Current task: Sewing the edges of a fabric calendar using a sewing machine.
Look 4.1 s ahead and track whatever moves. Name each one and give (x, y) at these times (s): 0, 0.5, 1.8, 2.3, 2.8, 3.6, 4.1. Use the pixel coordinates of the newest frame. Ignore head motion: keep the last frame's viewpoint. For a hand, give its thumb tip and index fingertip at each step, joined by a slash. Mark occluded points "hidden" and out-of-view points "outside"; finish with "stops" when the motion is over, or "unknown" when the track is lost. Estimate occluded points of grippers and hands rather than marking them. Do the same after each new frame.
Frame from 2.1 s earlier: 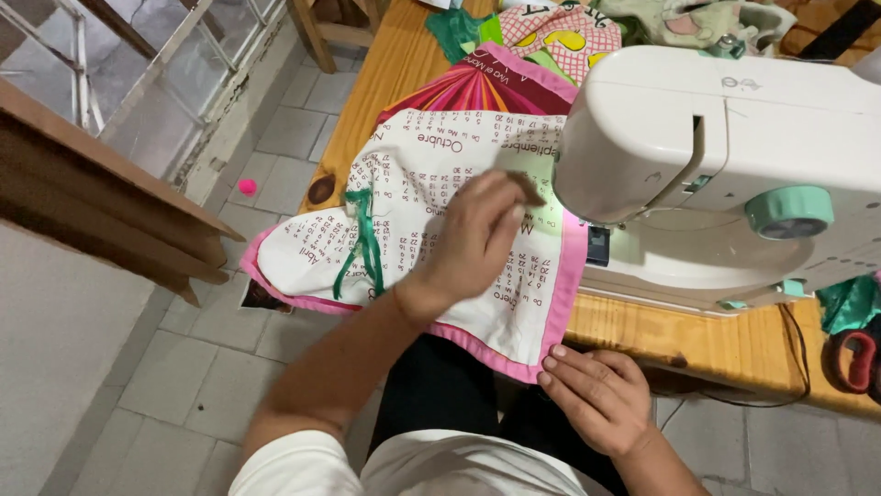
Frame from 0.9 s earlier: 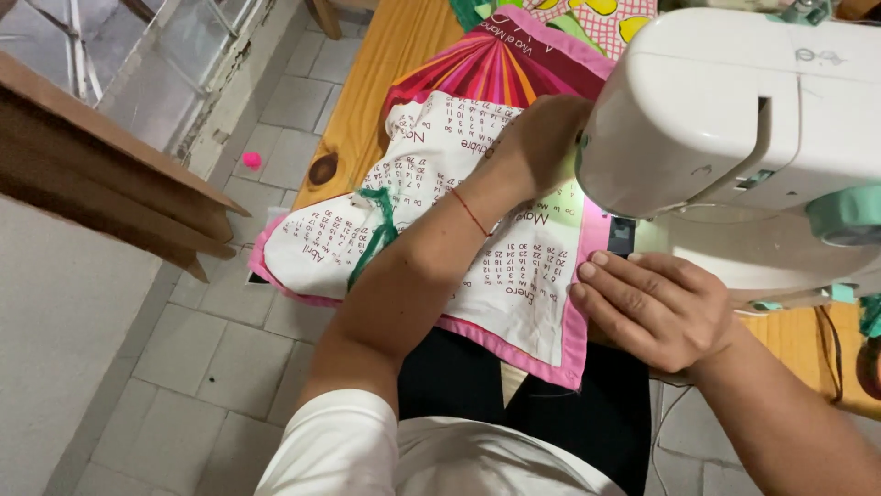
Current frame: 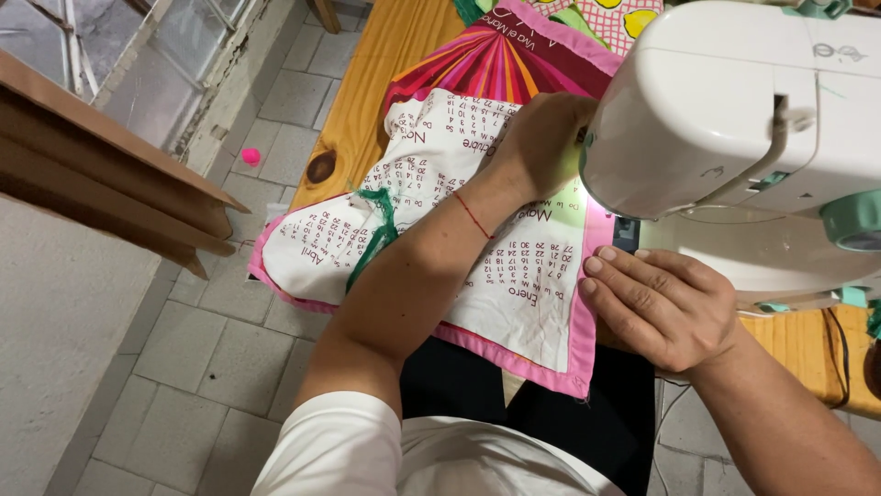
left hand: (591, 136)/(586, 153) (595, 131)/(601, 153) (587, 133)/(592, 146) (595, 122)/(591, 127) (595, 146)/(592, 161) (582, 148)/(570, 156) (587, 146)/(579, 160)
right hand: (583, 294)/(584, 286) (584, 293)/(586, 279) (593, 264)/(588, 261) (592, 268)/(589, 265) (588, 297)/(583, 288) (589, 296)/(583, 274) (596, 281)/(585, 269)

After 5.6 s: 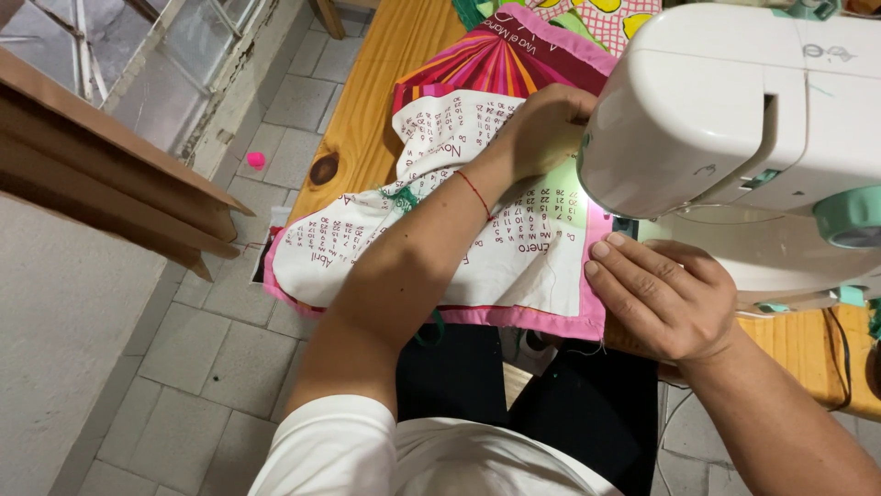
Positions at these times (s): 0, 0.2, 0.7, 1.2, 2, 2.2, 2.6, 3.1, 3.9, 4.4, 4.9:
left hand: (588, 142)/(591, 155) (597, 138)/(605, 154) (592, 138)/(613, 149) (601, 138)/(615, 146) (571, 142)/(590, 145) (583, 157)/(581, 162) (584, 153)/(560, 156) (580, 155)/(557, 142) (587, 147)/(563, 149) (604, 145)/(615, 152) (600, 139)/(619, 144)
right hand: (595, 267)/(587, 263) (594, 267)/(588, 264) (601, 272)/(589, 263) (594, 267)/(589, 265) (593, 280)/(589, 279) (591, 289)/(589, 289) (594, 288)/(592, 288) (595, 282)/(593, 284) (595, 268)/(597, 276) (596, 259)/(595, 269) (600, 257)/(596, 260)

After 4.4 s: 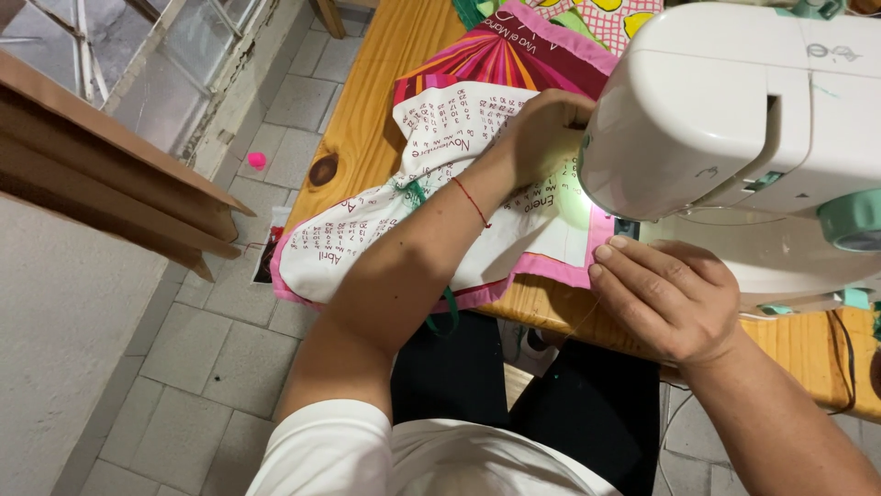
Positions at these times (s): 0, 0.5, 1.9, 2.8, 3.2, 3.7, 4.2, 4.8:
left hand: (606, 146)/(617, 154) (601, 140)/(621, 145) (577, 261)/(587, 254) (573, 250)/(598, 246) (573, 249)/(597, 243) (573, 249)/(598, 239) (578, 265)/(596, 234) (572, 266)/(599, 233)
right hand: (596, 262)/(595, 272) (601, 260)/(597, 263) (606, 271)/(598, 268) (600, 272)/(600, 255) (601, 272)/(600, 249) (602, 267)/(601, 244) (602, 263)/(601, 237) (601, 274)/(603, 246)

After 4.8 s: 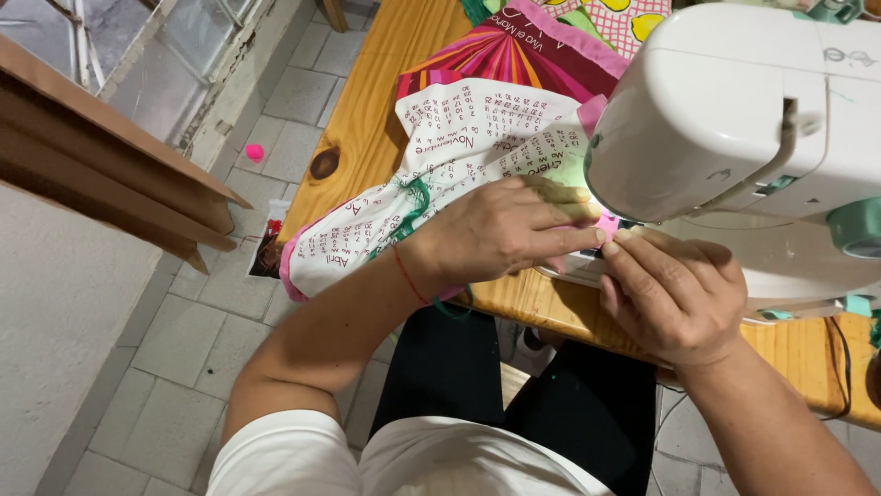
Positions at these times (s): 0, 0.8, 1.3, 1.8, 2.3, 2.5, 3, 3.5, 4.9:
left hand: (574, 264)/(603, 232) (570, 270)/(599, 224) (569, 272)/(600, 218) (570, 281)/(598, 216) (568, 282)/(598, 214) (569, 285)/(606, 210) (571, 281)/(595, 211) (572, 278)/(550, 225) (564, 289)/(547, 226)

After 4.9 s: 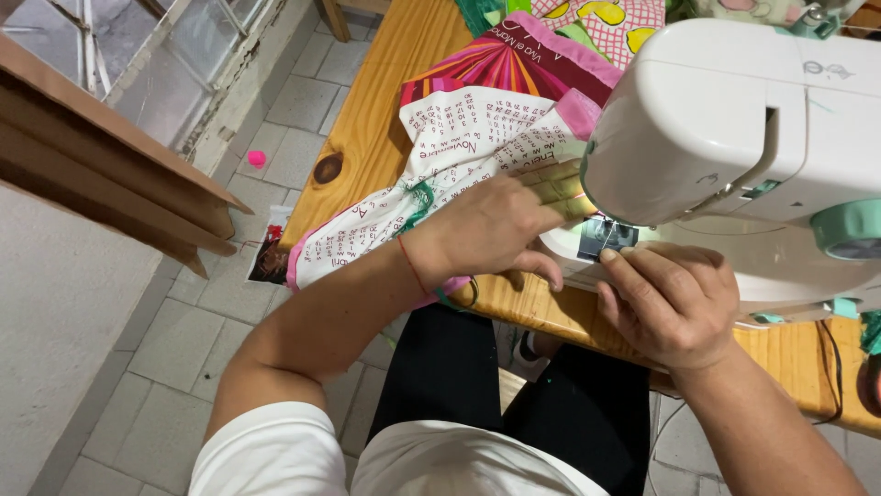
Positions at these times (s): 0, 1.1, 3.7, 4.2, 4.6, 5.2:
fabric calendar with pink trim and green ribbon: (468, 167) (465, 166) (465, 171) (467, 172) (462, 179) (461, 192)
left hand: (562, 292)/(545, 232) (559, 292)/(556, 220) (567, 292)/(580, 222) (510, 239)/(569, 194) (520, 252)/(535, 200) (488, 300)/(498, 287)
right hand: (601, 280)/(606, 254) (600, 278)/(606, 255) outside/(826, 310) (724, 194)/(737, 171) (720, 213)/(753, 215) (617, 285)/(611, 268)

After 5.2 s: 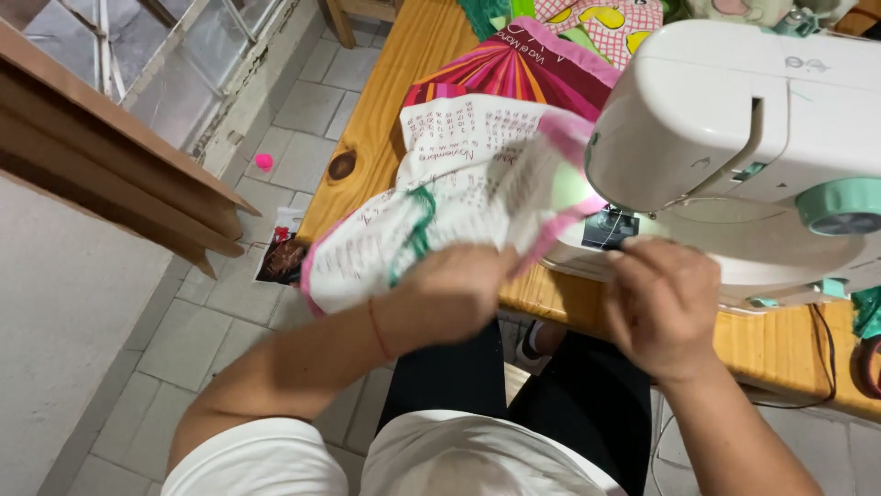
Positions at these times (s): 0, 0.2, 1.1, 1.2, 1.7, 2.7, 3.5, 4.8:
fabric calendar with pink trim and green ribbon: (465, 186) (474, 215) (483, 211) (481, 211) (481, 209) (477, 205) stops
left hand: (492, 289)/(501, 276) (542, 362)/(555, 358) (587, 301)/(616, 221) (584, 299)/(615, 221) (566, 299)/(609, 224) (562, 312)/(607, 229) (558, 313)/(611, 231) (553, 312)/(616, 227)
right hand: (613, 271)/(608, 254) (586, 268)/(580, 260) (615, 293)/(611, 283) (598, 295)/(595, 287) (636, 253)/(627, 220) (650, 273)/(616, 236) (683, 248)/(673, 231) (605, 263)/(598, 257)

